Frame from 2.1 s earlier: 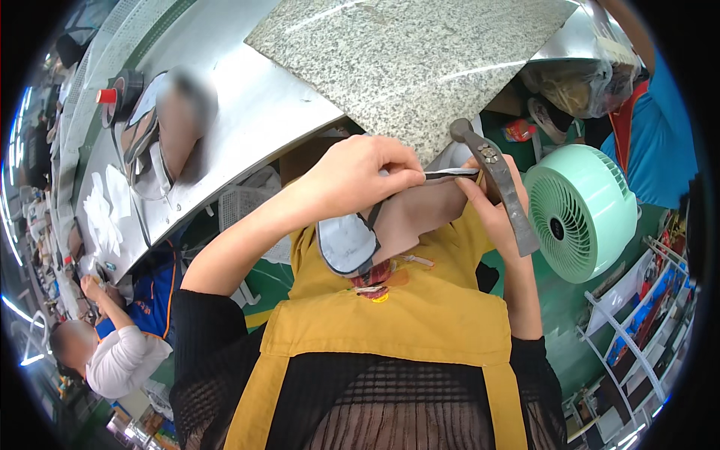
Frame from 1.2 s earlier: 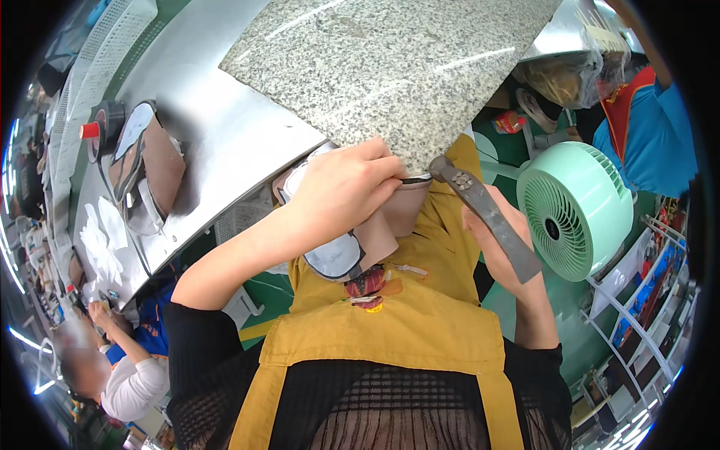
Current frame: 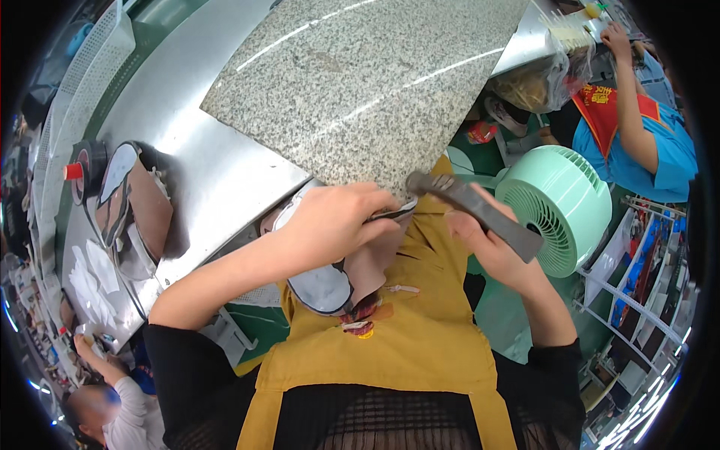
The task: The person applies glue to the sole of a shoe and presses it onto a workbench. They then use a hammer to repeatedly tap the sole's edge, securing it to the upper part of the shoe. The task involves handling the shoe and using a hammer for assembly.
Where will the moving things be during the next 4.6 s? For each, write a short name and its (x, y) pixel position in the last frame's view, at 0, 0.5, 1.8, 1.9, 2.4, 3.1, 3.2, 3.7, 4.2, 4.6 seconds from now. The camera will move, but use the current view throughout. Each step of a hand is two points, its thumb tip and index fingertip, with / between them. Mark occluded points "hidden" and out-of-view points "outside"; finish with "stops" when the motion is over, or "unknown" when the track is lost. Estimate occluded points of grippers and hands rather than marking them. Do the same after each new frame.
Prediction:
metal cobbler's hammer: (472, 208) (463, 203) (463, 202) (466, 198) (452, 217) (446, 217) (451, 217) (449, 215) (462, 215) (467, 212)
pinkish-brown shoe upper: (349, 259) (377, 252) (375, 237) stops
left hand: (385, 226)/(388, 210) (388, 214)/(392, 206) (372, 214)/(389, 200) (372, 214)/(388, 200) (374, 210)/(386, 198) (371, 211)/(383, 201) (372, 207)/(382, 198) (362, 211)/(371, 202) (362, 212)/(372, 204) (375, 202)/(379, 198)
right hand: (442, 227)/(440, 203) (430, 211)/(441, 188) (448, 217)/(434, 186) (448, 216)/(433, 184) (442, 221)/(429, 198) (436, 218)/(426, 196) (435, 220)/(423, 200) (433, 222)/(418, 203) (437, 224)/(417, 194) (441, 218)/(433, 195)

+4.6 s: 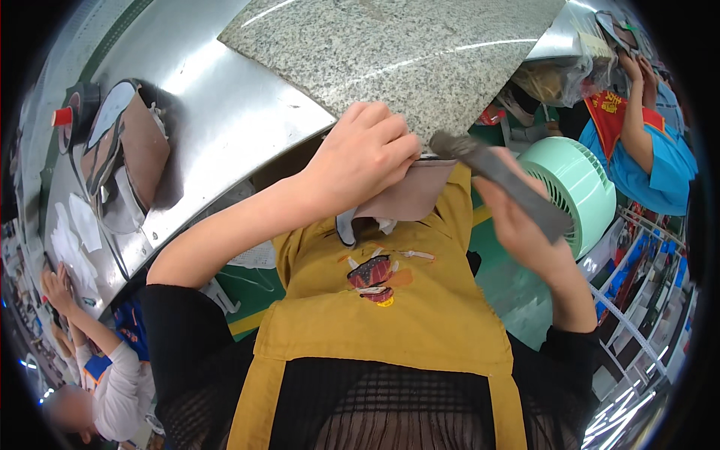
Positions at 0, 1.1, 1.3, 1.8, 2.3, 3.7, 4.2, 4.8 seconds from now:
metal cobbler's hammer: (503, 180) (475, 191) (480, 185) (461, 199) (464, 191) (518, 169) (488, 188) (489, 186)
left hand: (401, 158)/(407, 154) (381, 167)/(386, 159) (378, 173)/(393, 164) (378, 176)/(393, 165) (364, 177)/(377, 155) (412, 156)/(408, 156) (401, 170)/(412, 161) (411, 166)/(417, 155)
right hand: (476, 182)/(471, 157) (455, 191)/(447, 167) (458, 189)/(449, 167) (449, 192)/(436, 170) (444, 195)/(440, 169) (494, 177)/(488, 159) (471, 185)/(467, 162) (471, 189)/(469, 165)

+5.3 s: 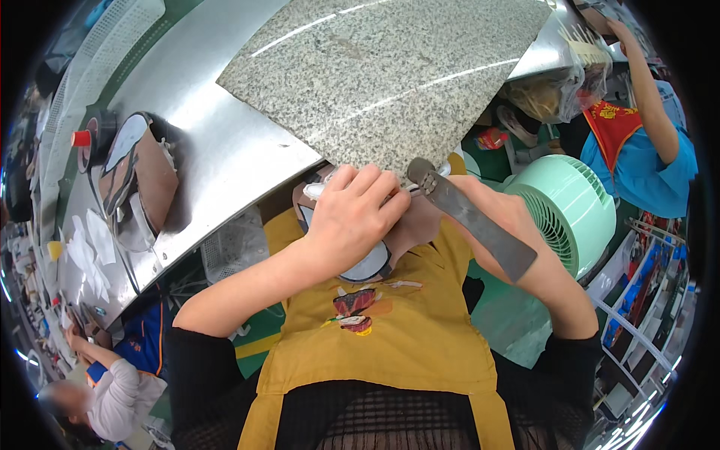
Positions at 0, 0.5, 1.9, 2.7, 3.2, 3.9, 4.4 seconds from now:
metal cobbler's hammer: (470, 216) (457, 204) (456, 212) (473, 200) (460, 189) (438, 213) (447, 177)
right hand: (453, 219)/(447, 188) (441, 214)/(438, 193) (436, 216)/(433, 200) (442, 213)/(433, 193) (441, 212)/(421, 183) (436, 219)/(420, 191) (427, 200)/(423, 178)

